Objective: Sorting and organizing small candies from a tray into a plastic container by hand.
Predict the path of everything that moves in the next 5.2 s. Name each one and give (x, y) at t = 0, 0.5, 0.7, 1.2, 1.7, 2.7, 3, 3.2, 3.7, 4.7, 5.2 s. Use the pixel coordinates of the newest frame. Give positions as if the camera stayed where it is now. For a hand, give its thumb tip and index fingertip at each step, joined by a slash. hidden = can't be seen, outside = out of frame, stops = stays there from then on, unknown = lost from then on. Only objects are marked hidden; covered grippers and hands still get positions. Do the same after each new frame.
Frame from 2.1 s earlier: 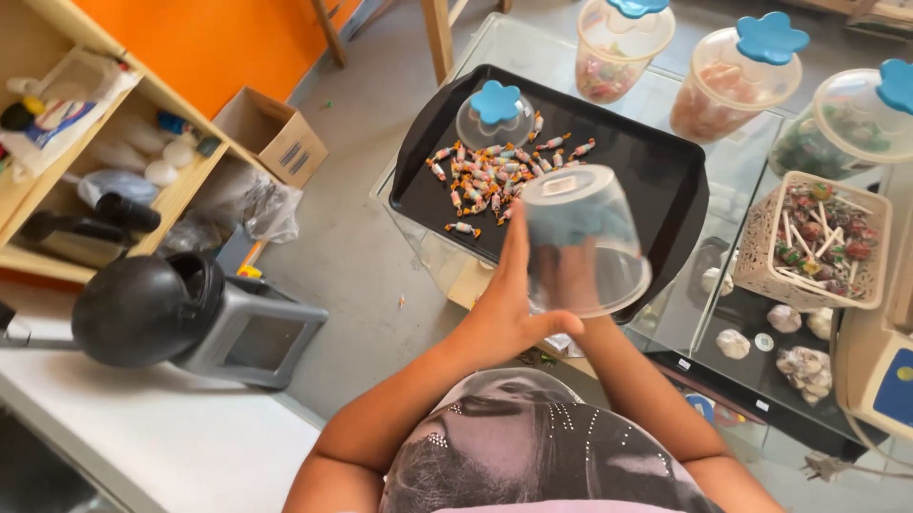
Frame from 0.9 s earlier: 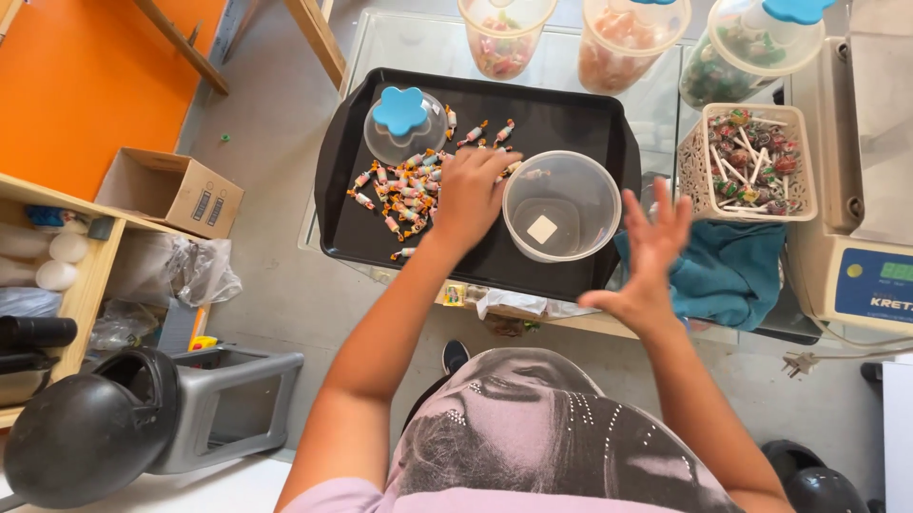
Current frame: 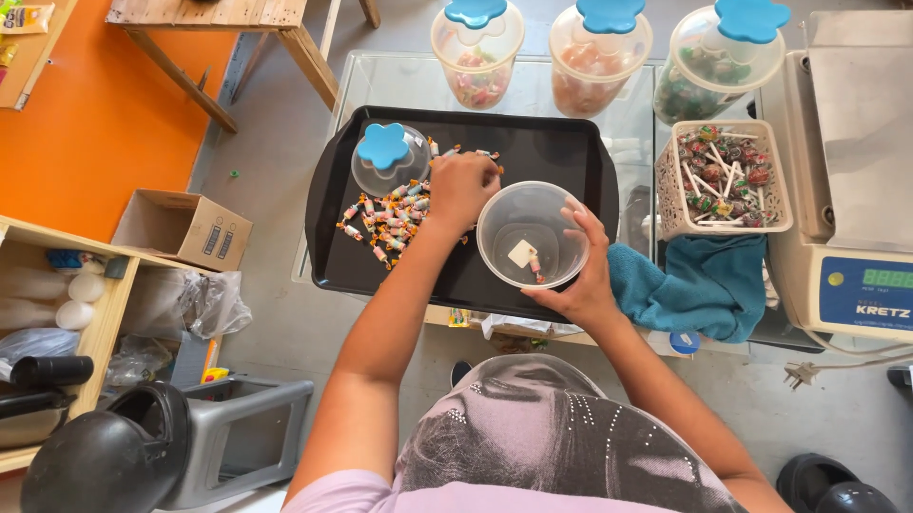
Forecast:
clear plastic container: (532, 237) (530, 238) (531, 239) (531, 237) (531, 237) (529, 238) (529, 233) (529, 235) (528, 232) (542, 217) (540, 215)
wrapped candy with orange ends: hidden (486, 160) (512, 162) hidden hidden hidden hidden hidden hidden hidden hidden
left hand: (497, 180)/(494, 174) (490, 182)/(482, 178) (507, 169)/(511, 162) (493, 166)/(502, 155) (493, 162)/(501, 147) (442, 150)/(440, 144) (484, 159)/(490, 147) (477, 172)/(486, 155) (448, 176)/(445, 170) (473, 196)/(479, 186) (474, 227)/(484, 207)
right hand: (519, 295)/(578, 215) (521, 295)/(578, 218) (522, 294)/(577, 217) (523, 295)/(575, 219) (523, 293)/(575, 220) (522, 294)/(572, 221) (524, 289)/(571, 211) (522, 289)/(572, 211) (525, 288)/(573, 213) (538, 270)/(587, 203) (539, 270)/(588, 203)

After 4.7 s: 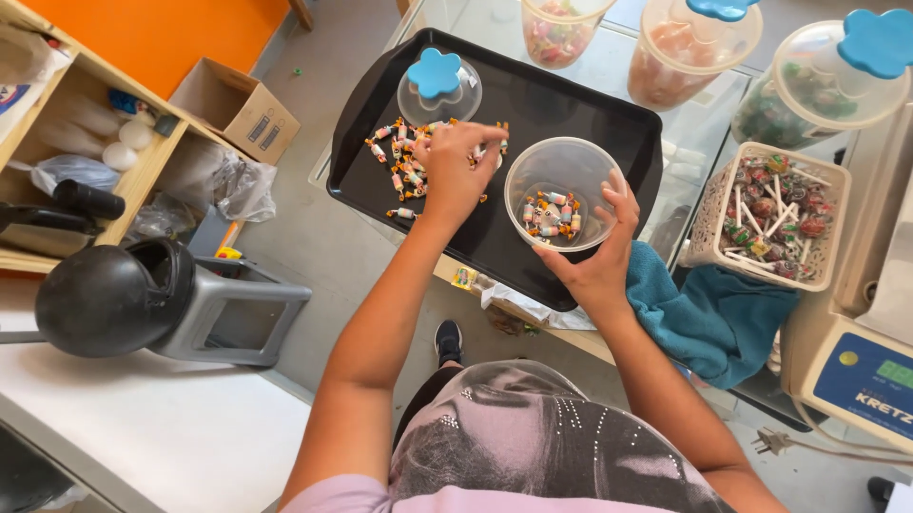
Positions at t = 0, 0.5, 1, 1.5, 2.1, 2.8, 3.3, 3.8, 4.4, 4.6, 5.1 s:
left hand: (500, 150)/(509, 141) (493, 184)/(509, 167) (526, 142)/(533, 118) (502, 144)/(504, 132) (504, 124)/(507, 118) (476, 162)/(482, 147) (483, 119)/(495, 108) (534, 121)/(542, 112) (479, 133)/(476, 126) (517, 129)/(521, 118) (464, 159)/(467, 149)

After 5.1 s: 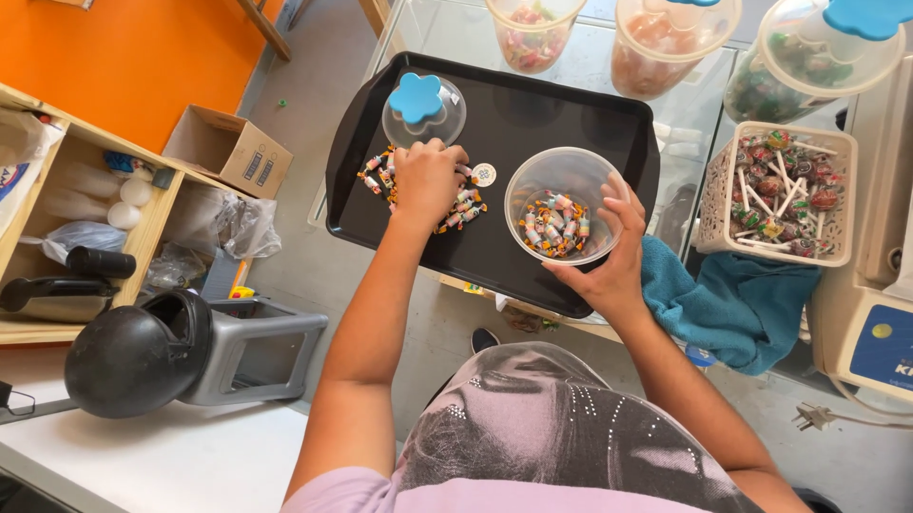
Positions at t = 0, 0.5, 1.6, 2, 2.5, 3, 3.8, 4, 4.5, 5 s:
left hand: (458, 179)/(459, 168) (486, 141)/(502, 118) (468, 199)/(470, 192) (483, 182)/(493, 165) (487, 187)/(492, 159) (480, 205)/(487, 179) (463, 198)/(465, 178) (464, 204)/(470, 193) (454, 193)/(450, 185) (459, 170)/(459, 155)

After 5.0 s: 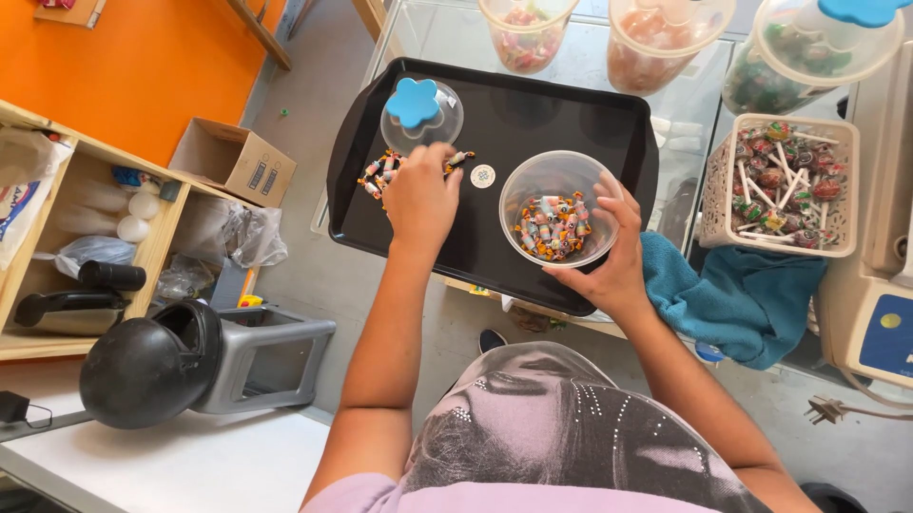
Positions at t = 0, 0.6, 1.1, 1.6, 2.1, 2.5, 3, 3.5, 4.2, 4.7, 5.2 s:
left hand: (456, 175)/(456, 161) (479, 172)/(492, 135) (522, 168)/(525, 141) (463, 218)/(427, 167) (526, 181)/(517, 175) (492, 158)/(496, 142) (499, 165)/(498, 146) (491, 161)/(487, 154) (490, 159)/(491, 147) (500, 176)/(506, 148) (473, 213)/(465, 201)

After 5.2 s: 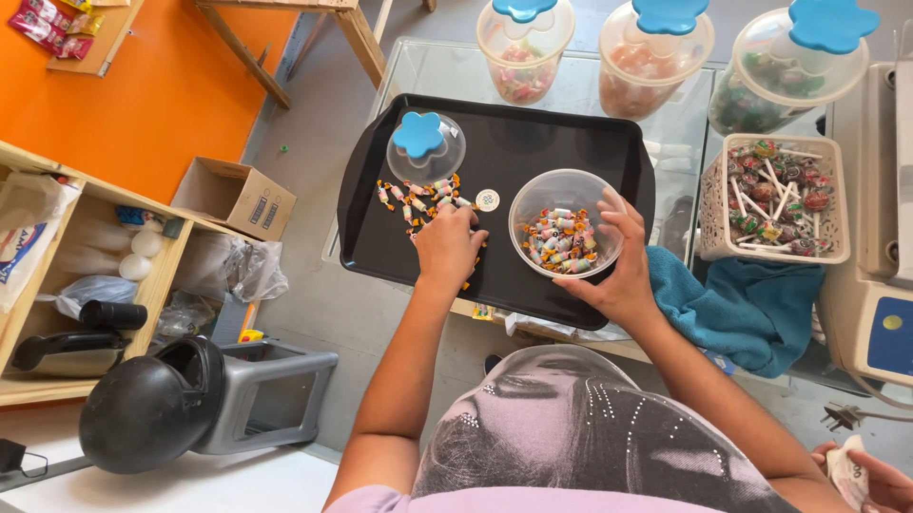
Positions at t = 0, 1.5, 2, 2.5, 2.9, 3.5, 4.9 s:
clear plastic container: (565, 225) (569, 223) (569, 225) (569, 224) (570, 226) (572, 225) (544, 204)
left hand: (482, 236)/(473, 225) (460, 200)/(472, 180) (473, 211)/(465, 199) (452, 224)/(456, 214) (479, 206)/(486, 186) (492, 216)/(493, 200) (431, 258)/(431, 212)
right hand: (554, 280)/(607, 215) (556, 278)/(607, 213) (557, 278)/(608, 213) (555, 279)/(606, 215) (557, 279)/(608, 214) (557, 278)/(607, 215) (461, 265)/(456, 256)

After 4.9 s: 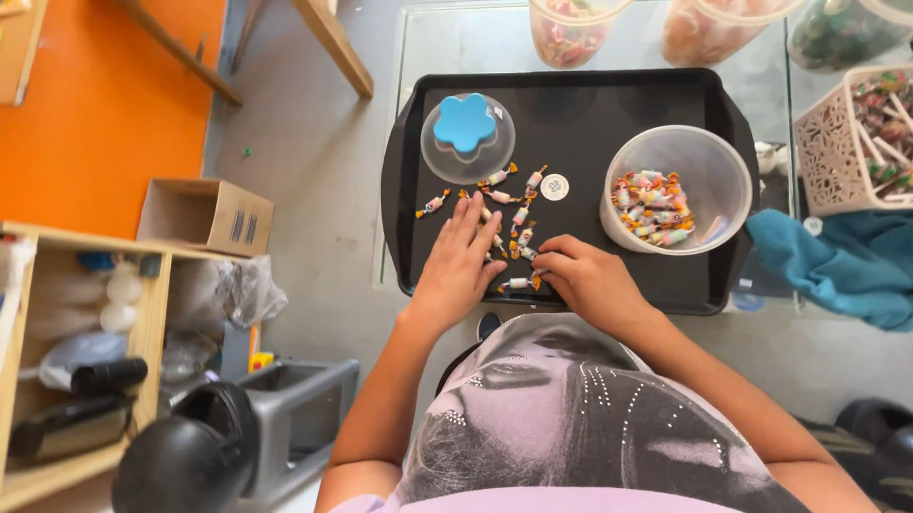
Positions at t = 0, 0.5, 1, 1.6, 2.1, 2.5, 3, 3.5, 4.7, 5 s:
left hand: (506, 269)/(499, 216) (502, 291)/(492, 203) (505, 287)/(498, 206) (506, 285)/(497, 206) (505, 283)/(498, 211) (504, 282)/(494, 207) (503, 282)/(495, 214) (504, 278)/(497, 208) (493, 272)/(483, 220) (487, 256)/(491, 221)
right hand: (545, 271)/(537, 262) (554, 269)/(557, 256) (534, 253)/(529, 238) (545, 231)/(533, 205) (592, 220)/(595, 203) (528, 237)/(524, 225) (528, 214)/(515, 187) (582, 235)/(583, 214) (520, 213)/(519, 210) (618, 224)/(621, 217)

